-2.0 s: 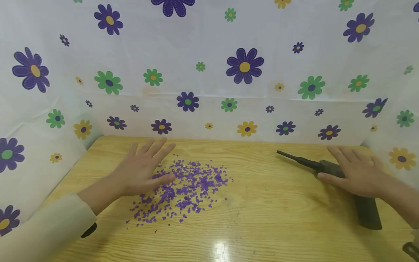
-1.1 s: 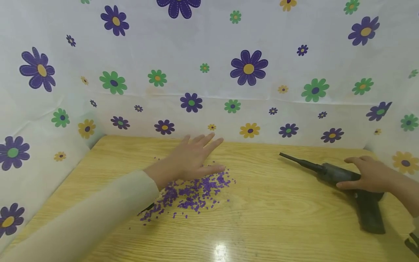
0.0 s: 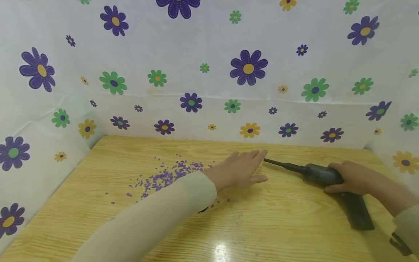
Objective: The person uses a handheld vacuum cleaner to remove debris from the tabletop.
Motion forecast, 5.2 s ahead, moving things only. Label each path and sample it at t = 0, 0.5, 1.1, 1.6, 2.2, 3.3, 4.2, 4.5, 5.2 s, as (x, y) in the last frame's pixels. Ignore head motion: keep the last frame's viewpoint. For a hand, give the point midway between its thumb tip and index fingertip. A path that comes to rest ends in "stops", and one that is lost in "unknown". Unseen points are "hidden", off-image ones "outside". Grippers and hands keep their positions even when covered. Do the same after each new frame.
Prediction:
black handheld vacuum cleaner: (327, 177) (309, 178) (284, 172) (262, 168) (249, 155) (252, 154) (252, 155) (250, 156) (243, 140)
left hand: (256, 162) (248, 168) (243, 173) (236, 169) (222, 159) (217, 155) (201, 161) (198, 161) (196, 151)
right hand: (312, 178) (293, 179) (270, 173) (253, 171) (242, 155) (245, 172) (247, 175) (245, 174) (240, 156)

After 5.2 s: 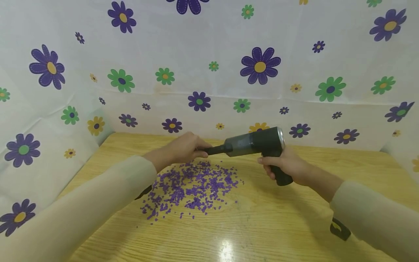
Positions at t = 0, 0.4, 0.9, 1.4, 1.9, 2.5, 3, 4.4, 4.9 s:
black handheld vacuum cleaner: (254, 143) (252, 136) (246, 136) (239, 135) (231, 136) (226, 139) (220, 138) (243, 133) (243, 136)
left hand: (204, 152) (204, 150) (201, 150) (195, 149) (189, 150) (183, 157) (179, 153) (198, 153) (196, 156)
right hand: (250, 157) (250, 145) (243, 144) (236, 143) (230, 144) (225, 147) (218, 144) (242, 139) (242, 142)

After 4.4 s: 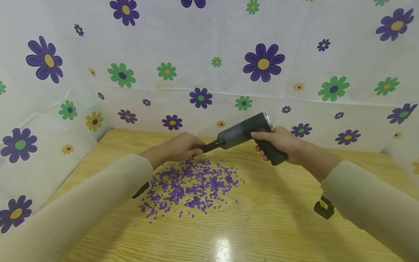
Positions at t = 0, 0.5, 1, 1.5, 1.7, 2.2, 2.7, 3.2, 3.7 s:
black handheld vacuum cleaner: (244, 132) (244, 134) (248, 134) (254, 134) (254, 136) (261, 146) (264, 154) (276, 156) (290, 158)
left hand: (198, 151) (197, 154) (196, 152) (200, 144) (200, 149) (205, 166) (206, 167) (212, 159) (224, 165)
right hand: (244, 138) (243, 140) (248, 148) (253, 148) (254, 151) (259, 159) (258, 165) (270, 167) (283, 170)

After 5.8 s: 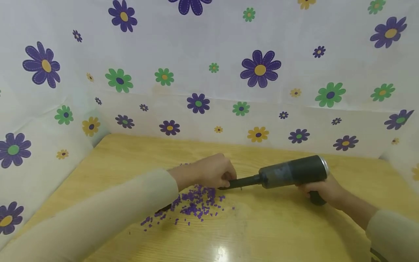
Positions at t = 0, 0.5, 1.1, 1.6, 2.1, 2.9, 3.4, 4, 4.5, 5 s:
black handheld vacuum cleaner: (292, 172) (285, 169) (283, 170) (276, 171) (268, 169) (258, 170) (252, 170) (249, 170) (241, 170) (231, 170)
left hand: (224, 183) (219, 182) (217, 182) (212, 183) (205, 183) (196, 185) (191, 185) (188, 185) (181, 186) (171, 186)
right hand: (286, 182) (280, 181) (279, 180) (273, 180) (266, 178) (257, 178) (252, 178) (249, 178) (241, 176) (231, 176)

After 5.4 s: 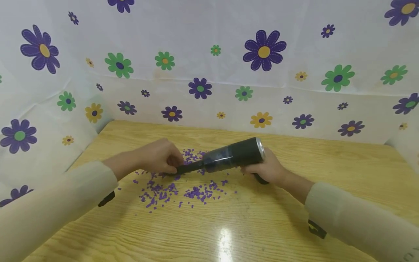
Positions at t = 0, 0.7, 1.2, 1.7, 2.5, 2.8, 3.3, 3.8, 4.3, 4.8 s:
black handheld vacuum cleaner: (232, 156) (244, 155) (239, 155) (232, 153) (237, 154) (253, 155) (268, 157) (281, 160) (296, 161) (308, 159)
left hand: (175, 168) (186, 166) (181, 165) (177, 160) (181, 162) (192, 161) (205, 163) (211, 165) (220, 165) (224, 155)
right hand: (232, 163) (244, 162) (238, 161) (232, 159) (237, 160) (250, 162) (266, 166) (277, 169) (289, 172) (299, 170)

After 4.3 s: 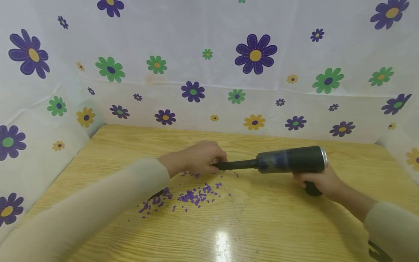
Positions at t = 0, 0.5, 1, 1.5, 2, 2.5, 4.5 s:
black handheld vacuum cleaner: (289, 161) (300, 158) (299, 157) (305, 160) (302, 165) (289, 168) (251, 169)
left hand: (214, 166) (218, 156) (219, 156) (223, 162) (223, 171) (214, 178) (181, 192)
right hand: (283, 171) (292, 170) (292, 167) (298, 170) (297, 175) (285, 177) (254, 176)

